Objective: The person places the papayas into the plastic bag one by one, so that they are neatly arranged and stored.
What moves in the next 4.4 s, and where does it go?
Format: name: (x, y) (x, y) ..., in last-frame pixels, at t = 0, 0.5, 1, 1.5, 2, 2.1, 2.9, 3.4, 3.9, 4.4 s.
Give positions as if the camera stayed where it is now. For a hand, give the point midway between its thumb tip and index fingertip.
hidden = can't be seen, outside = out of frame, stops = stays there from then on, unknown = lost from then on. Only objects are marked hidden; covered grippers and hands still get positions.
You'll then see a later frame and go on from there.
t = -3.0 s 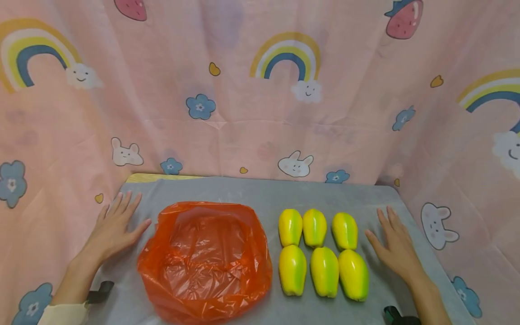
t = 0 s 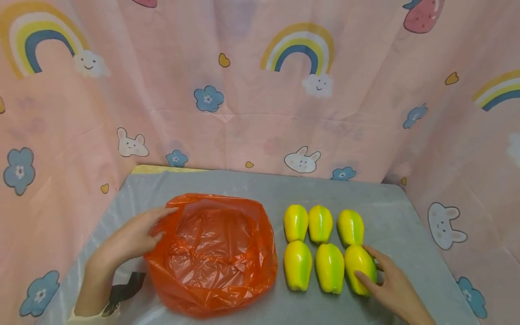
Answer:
yellow-green papaya: (360, 269) (360, 259) (337, 234) (298, 226) (271, 220) (264, 220) (231, 221) (211, 222) (199, 223) (198, 222)
right hand: (363, 255) (365, 246) (345, 227) (306, 219) (278, 213) (271, 213) (239, 213) (217, 215) (204, 214) (204, 212)

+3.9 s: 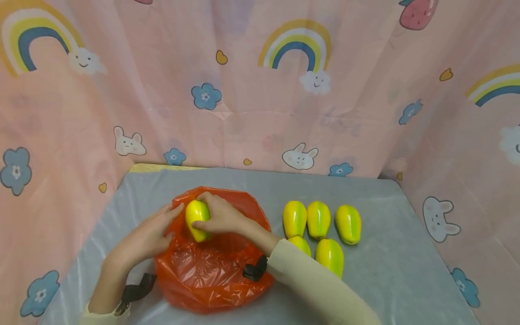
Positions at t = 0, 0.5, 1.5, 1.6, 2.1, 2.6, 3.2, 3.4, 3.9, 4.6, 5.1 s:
right hand: (203, 212) (204, 210) (205, 210) (206, 211) (223, 216) (252, 217) (296, 224) (307, 223) (325, 231) (333, 240) (335, 243)

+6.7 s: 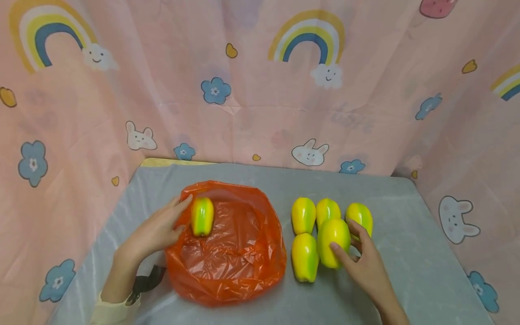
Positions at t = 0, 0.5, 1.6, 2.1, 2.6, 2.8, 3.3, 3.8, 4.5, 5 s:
yellow-green papaya: (334, 243) (317, 229) (276, 214) (254, 211) (232, 213) (228, 211) (224, 210) (221, 214) stops
right hand: (343, 226) (327, 216) (285, 207) (262, 202) (240, 204) (235, 202) (231, 201) (229, 204) stops

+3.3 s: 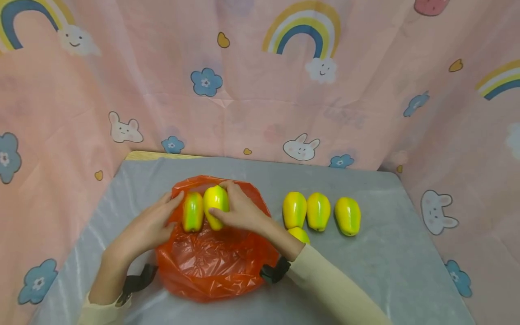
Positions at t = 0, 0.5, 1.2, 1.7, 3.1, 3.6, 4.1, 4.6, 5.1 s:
yellow-green papaya: (298, 237) (298, 237) (298, 237) (298, 237) (298, 237) (298, 237) (298, 237) (300, 258) (299, 257)
right hand: (223, 197) (221, 200) (220, 203) (222, 202) (270, 210) (287, 218) (302, 230) (302, 236) (301, 237)

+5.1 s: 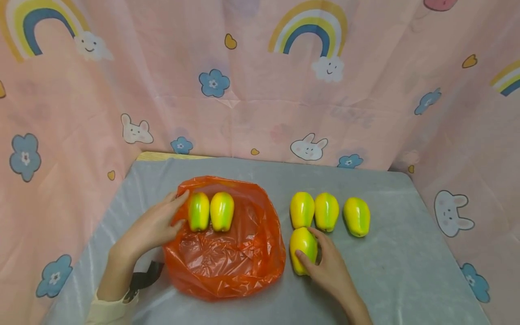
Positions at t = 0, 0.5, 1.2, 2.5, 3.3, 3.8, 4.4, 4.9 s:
yellow-green papaya: (303, 251) (303, 245) (299, 224) (250, 211) (240, 208) (243, 206) (246, 211) (246, 211)
right hand: (308, 237) (310, 232) (306, 215) (256, 205) (245, 198) (250, 195) (252, 202) (253, 202)

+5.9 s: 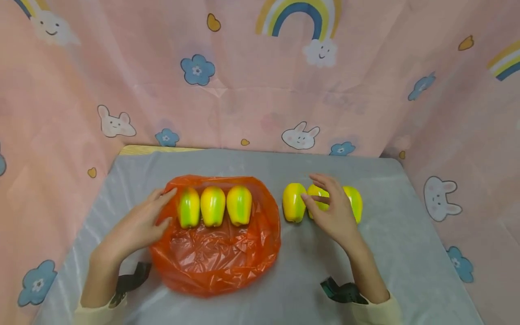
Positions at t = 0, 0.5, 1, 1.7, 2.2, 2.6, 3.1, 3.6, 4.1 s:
yellow-green papaya: (352, 203) (352, 203) (352, 203) (348, 205) (348, 206) (349, 204) (348, 202) (340, 201) (317, 203)
right hand: (312, 187) (346, 192) (355, 193) (354, 194) (354, 195) (355, 194) (356, 193) (350, 192) (327, 194)

